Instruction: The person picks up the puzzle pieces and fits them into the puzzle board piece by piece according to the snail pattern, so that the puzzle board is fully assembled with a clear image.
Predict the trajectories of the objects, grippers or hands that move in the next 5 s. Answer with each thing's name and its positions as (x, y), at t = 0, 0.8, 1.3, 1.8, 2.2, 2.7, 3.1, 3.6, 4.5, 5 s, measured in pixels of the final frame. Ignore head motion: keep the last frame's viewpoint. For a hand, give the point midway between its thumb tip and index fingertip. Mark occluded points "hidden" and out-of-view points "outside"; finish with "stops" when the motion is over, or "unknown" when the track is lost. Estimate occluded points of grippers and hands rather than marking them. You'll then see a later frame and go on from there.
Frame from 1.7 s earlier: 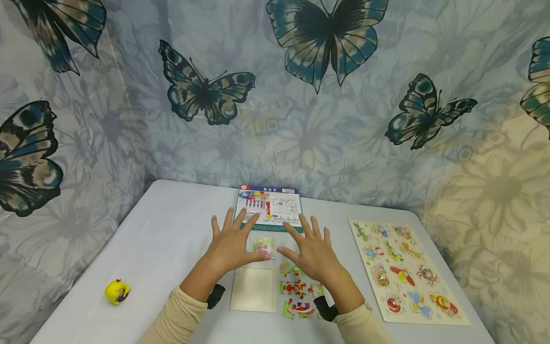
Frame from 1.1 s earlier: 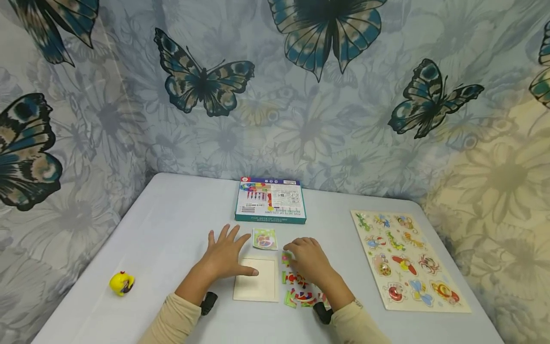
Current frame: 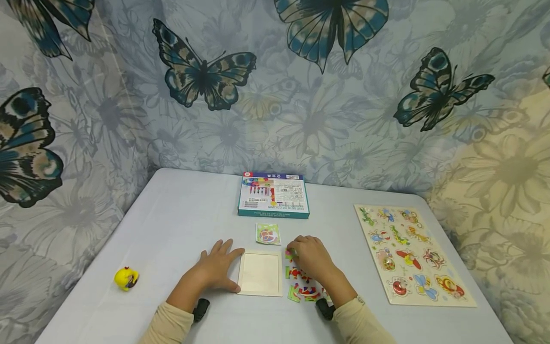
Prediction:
green corner puzzle piece with pink flower: (290, 255) (289, 252) (255, 260) (248, 260) stops
green edge puzzle piece with red tab: hidden hidden (305, 255) (305, 255) (305, 255) (305, 255) (304, 255) (304, 254) (301, 253) (267, 258)
right hand: (298, 256) (296, 253) (264, 260) (256, 261) (257, 260) (257, 260) (276, 256) (312, 257) (309, 256) (277, 260)

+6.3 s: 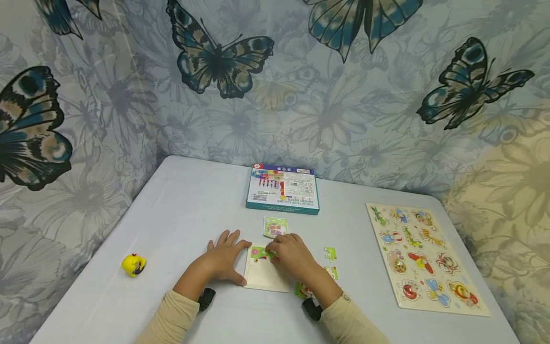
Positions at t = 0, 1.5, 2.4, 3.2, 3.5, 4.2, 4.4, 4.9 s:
light green corner puzzle piece: (330, 253) (329, 253) (292, 254) (280, 254) stops
right hand: (276, 257) (340, 254) (301, 256) (287, 259) (288, 258) (307, 272) (306, 272) (303, 266)

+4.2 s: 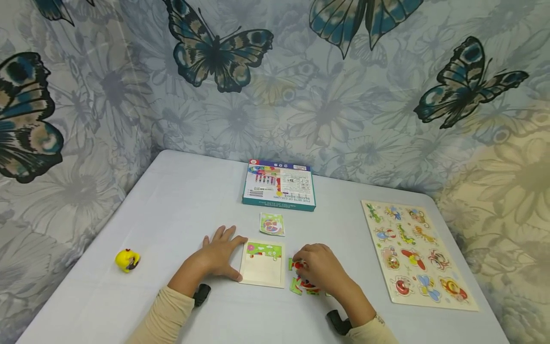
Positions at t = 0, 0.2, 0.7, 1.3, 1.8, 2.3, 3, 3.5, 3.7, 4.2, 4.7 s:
green and red edge puzzle piece: (295, 265) (294, 265) (291, 258) (255, 260) stops
red snail shell center puzzle piece: (309, 265) (309, 265) (309, 265) (309, 265) (309, 265) (309, 265) (309, 265) (309, 264) (309, 265) (305, 263) (269, 263)
right hand: (303, 268) (303, 269) (300, 263) (263, 262) (259, 261) (259, 263) (301, 259) (318, 266) (318, 266) (313, 263) (278, 265)

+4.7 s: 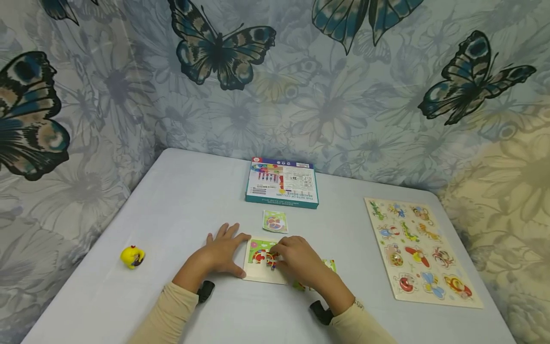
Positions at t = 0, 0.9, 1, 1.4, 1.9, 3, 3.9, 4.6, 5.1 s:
green and white edge puzzle piece: (330, 265) (330, 265) (330, 265) (330, 265) hidden (328, 265) (320, 260) (279, 258) (277, 259)
right hand: (281, 262) (275, 260) (275, 261) (281, 260) (316, 260) (334, 267) (327, 263) (285, 263) (284, 263)

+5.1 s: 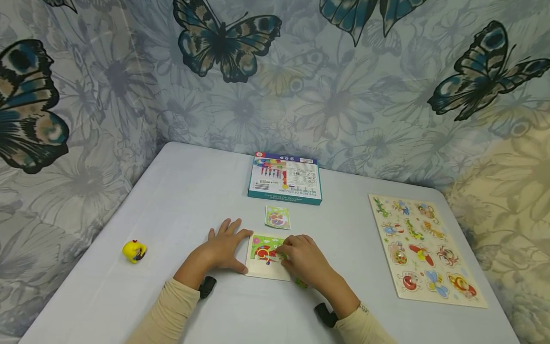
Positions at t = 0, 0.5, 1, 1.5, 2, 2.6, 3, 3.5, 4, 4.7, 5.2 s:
green L-shaped corner puzzle piece: (301, 283) (301, 283) (300, 280) (301, 279) (269, 269) (255, 266) stops
right hand: (287, 260) (303, 267) (308, 284) (309, 284) (277, 272) (263, 268) (263, 268) (265, 270) (290, 272) (327, 283) (323, 280)

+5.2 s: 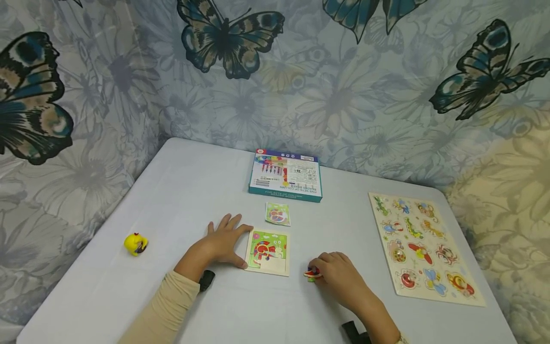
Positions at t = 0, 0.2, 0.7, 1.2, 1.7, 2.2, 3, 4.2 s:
red and purple striped puzzle piece: (313, 274) (302, 268) (268, 261) stops
right hand: (321, 277) (310, 271) (277, 265) (273, 264) (288, 266) (333, 280) (343, 278) unknown

